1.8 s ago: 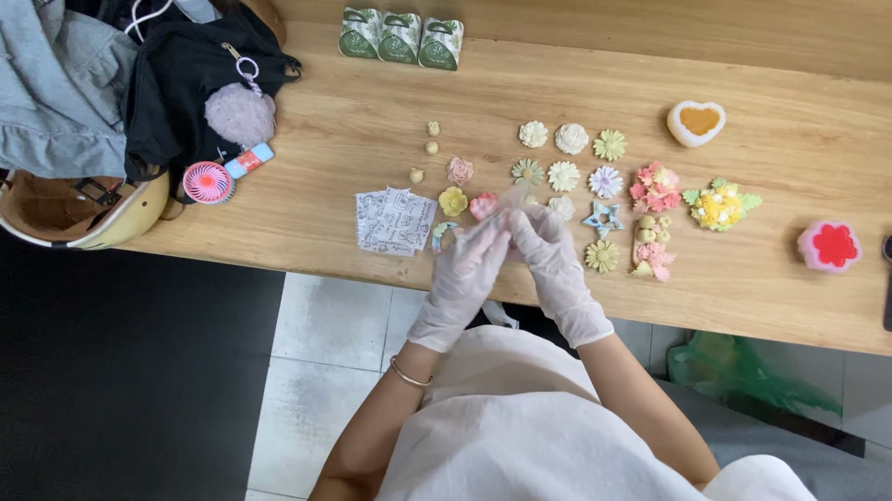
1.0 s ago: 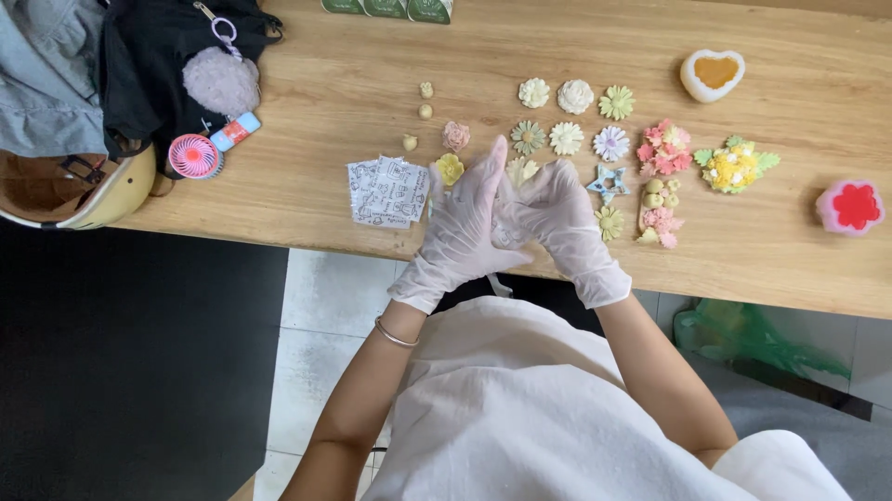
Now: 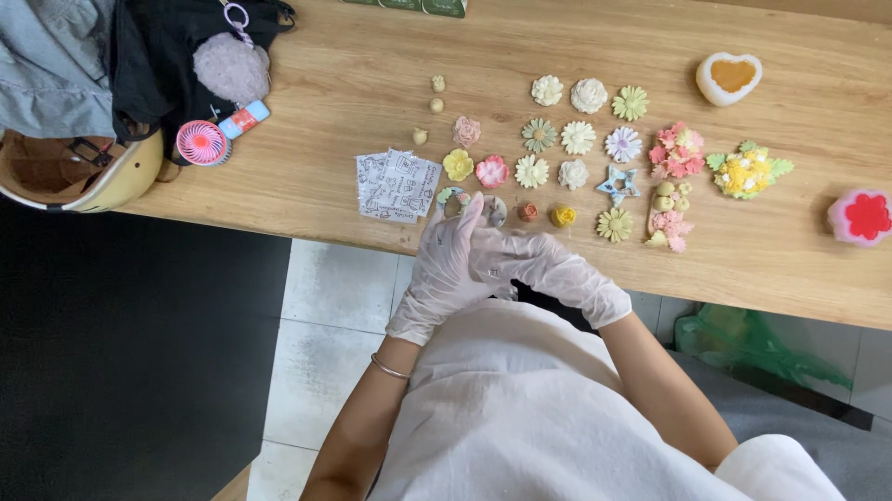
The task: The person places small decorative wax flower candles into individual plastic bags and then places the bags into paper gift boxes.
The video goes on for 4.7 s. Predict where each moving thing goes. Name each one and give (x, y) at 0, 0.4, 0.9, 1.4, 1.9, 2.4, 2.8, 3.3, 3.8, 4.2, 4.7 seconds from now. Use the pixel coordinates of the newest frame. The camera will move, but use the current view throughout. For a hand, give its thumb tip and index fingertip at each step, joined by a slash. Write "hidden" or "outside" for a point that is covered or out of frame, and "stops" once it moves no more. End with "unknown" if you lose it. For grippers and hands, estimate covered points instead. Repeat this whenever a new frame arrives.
pale pink rose wax candle: (467, 131) (467, 131) (462, 122) (502, 97) (583, 150) (625, 183) (600, 181) (580, 193) (577, 189) (599, 177) (629, 173)
clear plastic bag with printed script: (491, 262) (449, 243) (418, 250) (427, 247) (438, 247) (441, 243) (443, 242) (448, 242) (450, 241) (452, 237) (455, 234)
left hand: (510, 287)/(474, 197) (476, 273)/(421, 198) (448, 279)/(390, 214) (454, 272)/(402, 210) (463, 276)/(411, 206) (463, 275)/(414, 204) (466, 272)/(416, 199) (472, 272)/(425, 200) (473, 271)/(426, 198) (475, 268)/(429, 194) (480, 267)/(433, 190)
right hand: (497, 262)/(475, 246) (503, 156)/(513, 129) (469, 153)/(472, 116) (509, 149)/(523, 104) (581, 179)/(564, 123) (620, 192)/(593, 144) (622, 183)/(574, 170) (604, 178)/(573, 185) (590, 182)/(554, 175) (572, 215)/(578, 147) (569, 216)/(586, 143)

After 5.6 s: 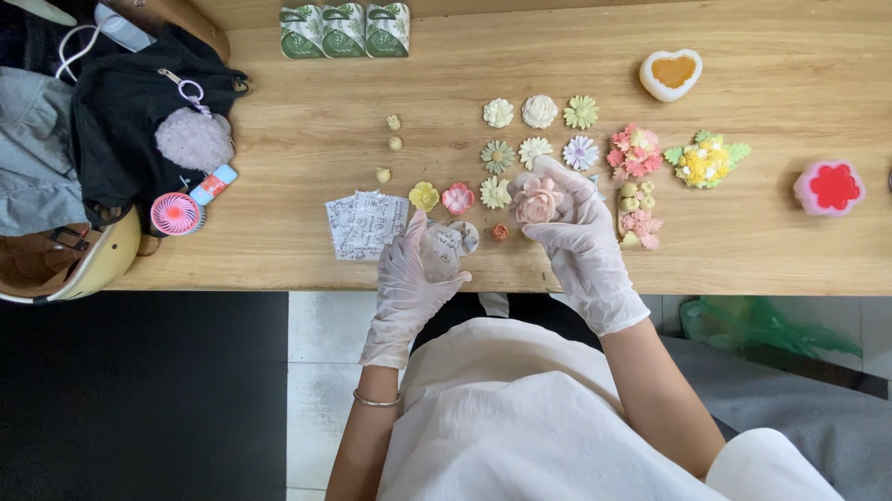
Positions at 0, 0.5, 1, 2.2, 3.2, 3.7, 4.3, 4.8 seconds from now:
pale pink rose wax candle: (538, 200) (506, 219) (489, 238) (502, 243) (496, 235) (481, 226) (480, 236) (492, 242)
clear plastic bag with printed script: (442, 250) (453, 247) (470, 252) (481, 252) (493, 232) (488, 222) (496, 232) (508, 234)
left hand: (468, 280)/(416, 212) (480, 277)/(424, 202) (480, 286)/(455, 197) (455, 245)/(453, 227) (503, 247)/(498, 219) (492, 242)/(472, 204) (504, 256)/(495, 231) (439, 212)/(450, 184)
right hand: (529, 232)/(542, 164) (502, 246)/(499, 211) (487, 267)/(493, 228) (509, 263)/(503, 232) (573, 208)/(533, 208) (569, 257)/(561, 221) (566, 235)/(545, 223) (536, 256)/(529, 247)

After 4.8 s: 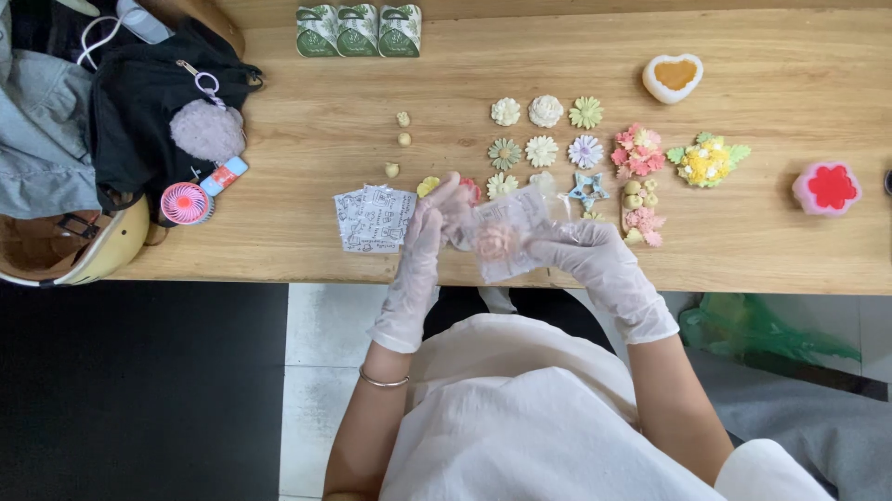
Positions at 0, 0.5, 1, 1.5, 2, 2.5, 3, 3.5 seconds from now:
pale pink rose wax candle: (493, 241) (514, 256) (523, 258) (520, 247) (520, 236) stops
clear plastic bag with printed script: (509, 232) (522, 242) (520, 244) (520, 234) (523, 218) (521, 219) (524, 230) (514, 230)
left hand: (441, 210)/(453, 184) (497, 226)/(509, 222) (487, 226)/(472, 202) (535, 277)/(537, 217) (534, 265)/(521, 208) (528, 256)/(525, 206) (529, 257)/(522, 219) (529, 258)/(496, 230)
right hand: (536, 254)/(529, 246) (587, 216)/(596, 180) (547, 232)/(549, 227) (552, 219)/(559, 211) (557, 212)/(549, 204) (554, 209)/(541, 209) (549, 216)/(551, 210) (587, 189)/(592, 166)

